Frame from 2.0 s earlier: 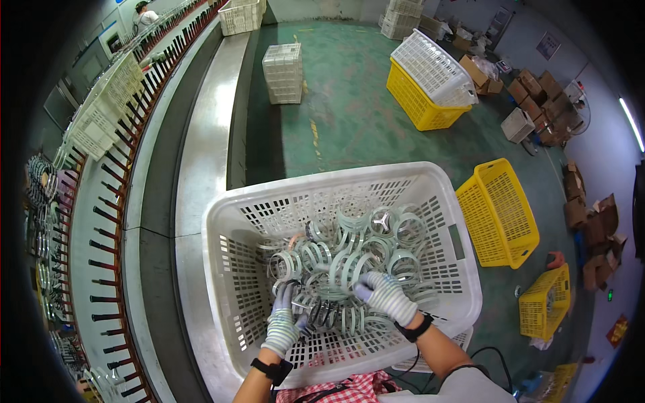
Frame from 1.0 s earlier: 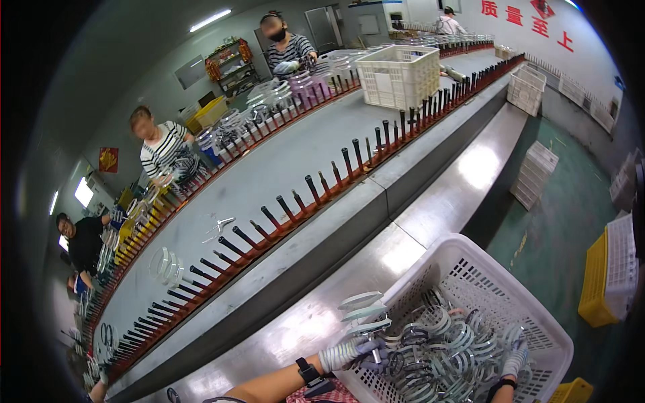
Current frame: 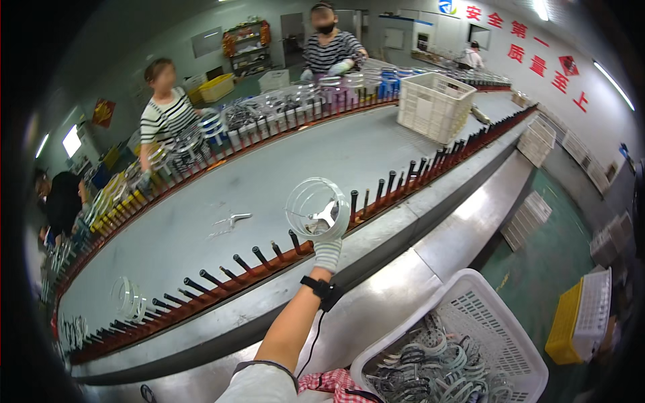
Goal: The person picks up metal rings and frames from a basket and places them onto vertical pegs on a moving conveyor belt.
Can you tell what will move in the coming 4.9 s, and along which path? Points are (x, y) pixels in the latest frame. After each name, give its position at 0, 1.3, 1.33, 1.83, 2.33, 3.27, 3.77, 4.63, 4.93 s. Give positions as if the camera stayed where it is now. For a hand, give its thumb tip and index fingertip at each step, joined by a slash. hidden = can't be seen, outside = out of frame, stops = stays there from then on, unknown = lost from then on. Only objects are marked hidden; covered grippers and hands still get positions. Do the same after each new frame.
pale green ring stack on metal frame: (317, 210) (245, 206) (248, 201) (236, 202) (236, 217) (243, 223) (263, 220) stops
pale green ring stack on metal frame: hidden (406, 389) (411, 388) (461, 366) (427, 327) (440, 258) (434, 217) (430, 164) (405, 161)
left hand: (334, 216)/(341, 206) (273, 230)/(271, 218) (264, 228)/(261, 216) (239, 222)/(241, 219) (245, 232)/(238, 224) (243, 238)/(237, 247) (403, 269)/(392, 256) (396, 199)/(390, 190) (376, 182)/(373, 183)
right hand: (483, 392)/(487, 389) (426, 396)/(430, 394) (422, 389)/(427, 386) (408, 365)/(410, 363) (434, 338)/(435, 342) (452, 266)/(452, 269) (439, 245)/(440, 245) (514, 248)/(514, 247) (518, 296)/(515, 298)

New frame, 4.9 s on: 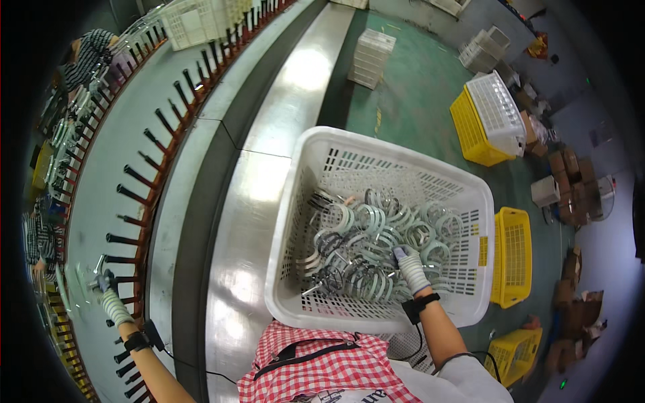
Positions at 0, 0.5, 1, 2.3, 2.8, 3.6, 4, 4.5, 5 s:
pale green ring stack on metal frame: (79, 287) (70, 347) stops
dark grey ring stack on metal frame: hidden (337, 273) (340, 272) (220, 203) (138, 112) (145, 76) stops
pale green ring stack on metal frame: hidden hidden hidden hidden (348, 122) (341, 18) (325, 31) (280, 84) (297, 51)
left hand: (102, 275)/(103, 274) (168, 286)/(158, 279) (332, 270)/(331, 247) (252, 234)/(259, 229) (156, 121)/(154, 120) (192, 117)/(178, 120) (297, 132)/(297, 142) (273, 127)/(277, 144) (288, 118)/(293, 129)
right hand: (397, 246)/(393, 247) (356, 259)/(357, 258) (360, 264)/(357, 260) (394, 192)/(398, 193) (388, 160)/(389, 163) (358, 120)/(359, 124) (333, 92)/(329, 102) (338, 178)/(339, 180) (343, 162)/(344, 163)

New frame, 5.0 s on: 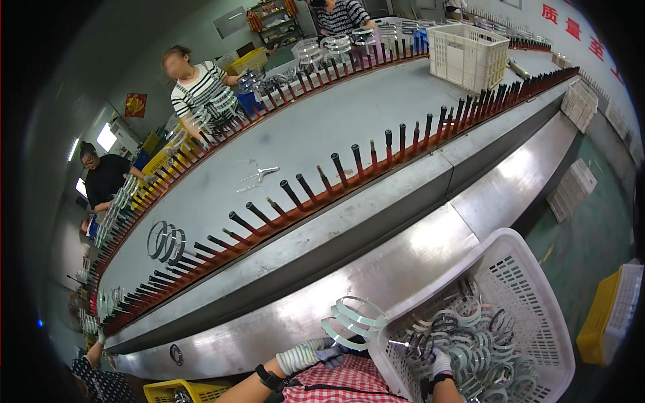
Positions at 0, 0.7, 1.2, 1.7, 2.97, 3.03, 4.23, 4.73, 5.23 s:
pale green ring stack on metal frame: (353, 322) (428, 173) (403, 83) (421, 36) (421, 36) (421, 36) hidden hidden hidden
dark grey ring stack on metal frame: (420, 345) (468, 316) (534, 260) (596, 223) (575, 150) (572, 143) (505, 57) (465, 62) (510, 61)
pale green ring stack on metal frame: hidden hidden hidden hidden hidden hidden (591, 258) (595, 239) (598, 217)
left hand: (337, 349)/(345, 353) (404, 243)/(405, 237) (401, 116)/(393, 107) (486, 203)/(475, 185) (526, 224)/(525, 234) (528, 220)/(529, 230) (502, 85)/(497, 85) (469, 83)/(462, 75) (548, 141)/(540, 142)
right hand: (434, 348)/(433, 350) (478, 330)/(478, 329) (526, 307)/(526, 303) (547, 277)/(539, 275) (545, 347)/(551, 340) (553, 342)/(558, 335) (593, 270)/(594, 266) (604, 248)/(599, 249) (608, 227)/(603, 227)

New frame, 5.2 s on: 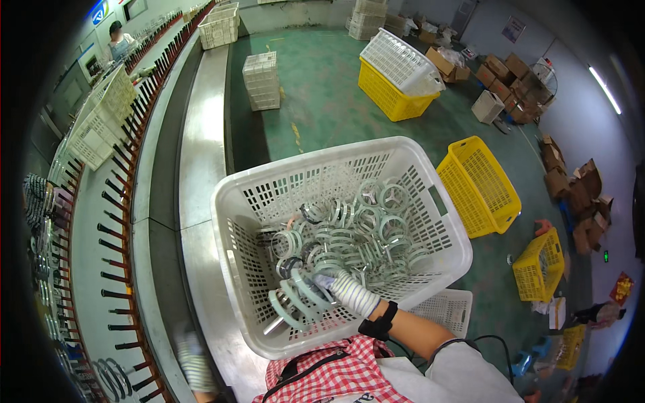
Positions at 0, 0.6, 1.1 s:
pale green ring stack on metal frame: (300, 297) (250, 302) (214, 338)
left hand: (188, 334)/(186, 326) (255, 342)/(259, 340) (231, 373)/(247, 359)
right hand: (320, 276)/(315, 278) (375, 184)/(375, 179) (393, 193)/(390, 187)

